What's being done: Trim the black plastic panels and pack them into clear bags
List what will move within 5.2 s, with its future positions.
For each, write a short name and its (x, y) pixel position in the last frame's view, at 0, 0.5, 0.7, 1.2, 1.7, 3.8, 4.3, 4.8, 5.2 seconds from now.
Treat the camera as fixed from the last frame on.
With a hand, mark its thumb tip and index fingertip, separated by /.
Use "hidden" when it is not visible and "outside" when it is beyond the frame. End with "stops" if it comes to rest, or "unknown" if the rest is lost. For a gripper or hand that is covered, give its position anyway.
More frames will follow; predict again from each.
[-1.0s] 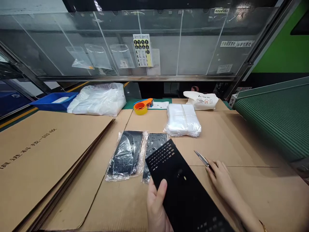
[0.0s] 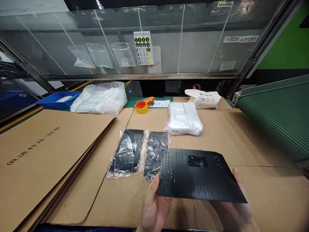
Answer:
black perforated plastic panel: (199, 175) (195, 186) (188, 180) (187, 177) (191, 177) hidden hidden hidden (206, 146)
left hand: (159, 175)/(166, 169) (146, 177)/(155, 159) (153, 181)/(148, 160) (157, 185)/(144, 165) (171, 201)/(152, 166) (184, 128)/(181, 126) (179, 123)/(180, 124) (179, 124)/(180, 124) (182, 126)/(181, 126)
right hand: (231, 167)/(216, 165) (213, 189)/(211, 183) (208, 184)/(224, 163) (209, 182)/(219, 157) (216, 173)/(214, 156) unknown

